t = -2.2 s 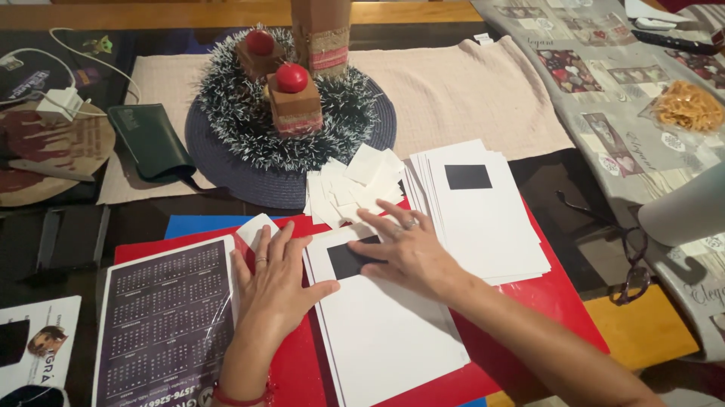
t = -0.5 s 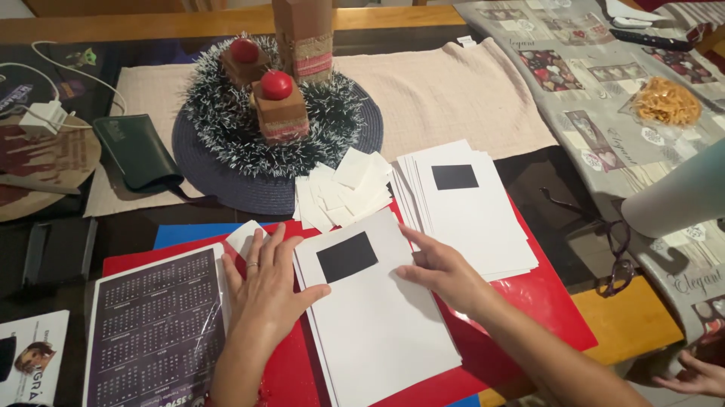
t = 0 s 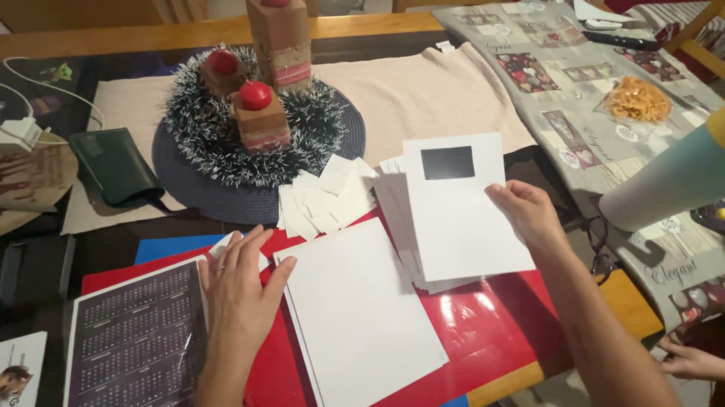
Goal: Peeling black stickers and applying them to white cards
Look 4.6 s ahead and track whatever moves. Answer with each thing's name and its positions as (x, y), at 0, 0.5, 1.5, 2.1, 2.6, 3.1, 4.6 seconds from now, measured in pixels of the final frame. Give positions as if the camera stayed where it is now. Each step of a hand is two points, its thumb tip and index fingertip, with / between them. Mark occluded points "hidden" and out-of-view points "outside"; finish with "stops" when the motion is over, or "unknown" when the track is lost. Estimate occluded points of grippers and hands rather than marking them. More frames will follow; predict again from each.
white card with black sticker: (464, 207) (450, 219) stops
black sticker with white backing: (236, 248) (236, 248) (234, 260) (236, 249) (290, 233) (299, 239) (301, 236)
left hand: (291, 262)/(271, 235) (286, 264)/(270, 239) (180, 253)/(186, 229) (197, 249)/(205, 233) (296, 264)/(293, 227) (312, 282)/(297, 231) (326, 288)/(299, 229)
right hand: (493, 187)/(496, 199) (481, 202)/(490, 181) (257, 281)/(226, 245) (246, 257)/(255, 255) (305, 239)/(291, 215) (302, 233)/(300, 226) (309, 231)/(303, 225)

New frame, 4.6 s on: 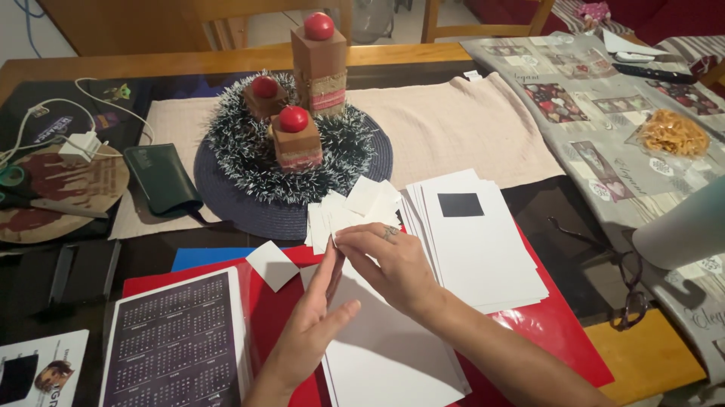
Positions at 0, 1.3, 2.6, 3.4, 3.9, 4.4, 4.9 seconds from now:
white backing paper: hidden hidden hidden hidden hidden (358, 230) (374, 210)
left hand: (357, 303)/(332, 244) (362, 305)/(336, 244) (342, 283)/(333, 243) (324, 281)/(325, 246) (331, 282)/(328, 245) (313, 272)/(315, 269) (297, 263)/(309, 265)
right hand: (344, 246)/(338, 240) (345, 240)/(342, 241) (340, 252)/(345, 248) (333, 258)/(333, 245) (343, 253)/(336, 249) (357, 231)/(353, 226) (396, 191)/(387, 155)

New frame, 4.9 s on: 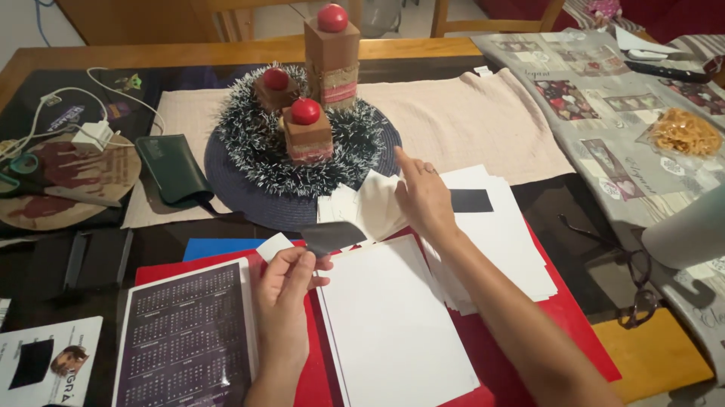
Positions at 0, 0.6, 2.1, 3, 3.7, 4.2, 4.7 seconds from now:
black sticker with white backing: (333, 235) (367, 229) (368, 279) stops
left hand: (307, 255)/(318, 257) (324, 262)/(341, 264) (347, 311)/(315, 261) stops
right hand: (404, 185)/(396, 149) (397, 209)/(401, 207) (386, 259)/(388, 263) (382, 256)/(383, 261) (382, 256)/(382, 261) (376, 272)/(388, 250) (348, 284)/(339, 269)

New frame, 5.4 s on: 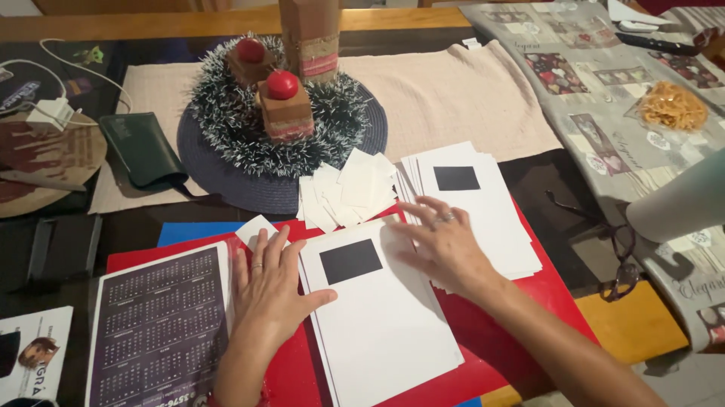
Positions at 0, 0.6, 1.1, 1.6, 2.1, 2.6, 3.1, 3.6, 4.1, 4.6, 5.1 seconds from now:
white card: (381, 310) (381, 310) (381, 310) (381, 310) (381, 310) (388, 304) (482, 208) (475, 217) stops
black sticker with white backing: (351, 261) (351, 261) (351, 261) (351, 261) (351, 261) (360, 256) (467, 166) (458, 179) stops
black sticker with white backing: (257, 233) (257, 233) (257, 233) (257, 233) (257, 233) (257, 233) (257, 233) (257, 233) (260, 236) (271, 228) (338, 254)
left hand: (332, 296)/(301, 245) (334, 299)/(309, 246) (335, 296)/(305, 239) (337, 299)/(311, 244) (339, 299)/(319, 239) (341, 296)/(311, 232) (297, 247)/(278, 221) (264, 260)/(254, 229) (277, 258)/(262, 238) (262, 235)/(258, 228) (309, 252)/(317, 240)
right hand: (397, 255)/(389, 226) (409, 259)/(404, 244) (405, 260)/(406, 227) (416, 250)/(412, 248) (426, 254)/(416, 227) (418, 265)/(412, 232) (511, 185)/(526, 207) (504, 199)/(517, 179) (473, 204)/(465, 186) (434, 218)/(422, 202) (336, 244)/(334, 239)

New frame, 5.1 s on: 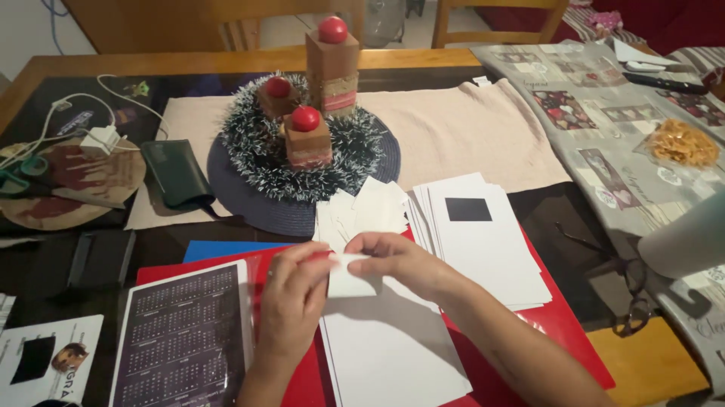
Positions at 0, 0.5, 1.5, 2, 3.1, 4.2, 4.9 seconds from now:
black sticker with white backing: (352, 276) (336, 251) (344, 242) (345, 242) (350, 246) (350, 246) (344, 256)
left hand: (325, 273)/(333, 261) (332, 272)/(335, 254) (360, 287)/(341, 240) (363, 291)/(343, 240) (367, 298)/(347, 246) (366, 299)/(346, 244) (343, 279)/(340, 253)
right hand: (350, 267)/(349, 262) (348, 250)/(351, 232) (351, 247)/(346, 240) (354, 246)/(349, 237) (355, 245)/(355, 245) (355, 246)/(352, 241) (354, 256)/(352, 254)

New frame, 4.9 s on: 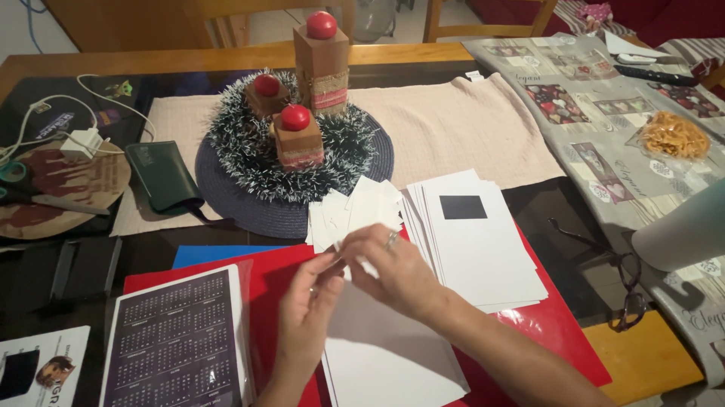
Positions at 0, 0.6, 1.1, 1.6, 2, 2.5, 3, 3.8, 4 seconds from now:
black sticker with white backing: (339, 259) (337, 244) (324, 246) (342, 256) (373, 254) (376, 281) (368, 283) (359, 281) (359, 281)
left hand: (338, 281)/(335, 254) (320, 275)/(324, 273) (309, 266)/(317, 262) (324, 275)/(337, 261) (340, 296)/(300, 245) (341, 310)/(311, 265) stops
right hand: (349, 258)/(347, 255) (394, 176)/(390, 186) (399, 178)/(394, 162) (370, 244)/(372, 241) (397, 238)/(399, 248) (390, 262)/(397, 270) (382, 264)/(385, 266) (372, 261)/(372, 265) (372, 262)/(372, 266)

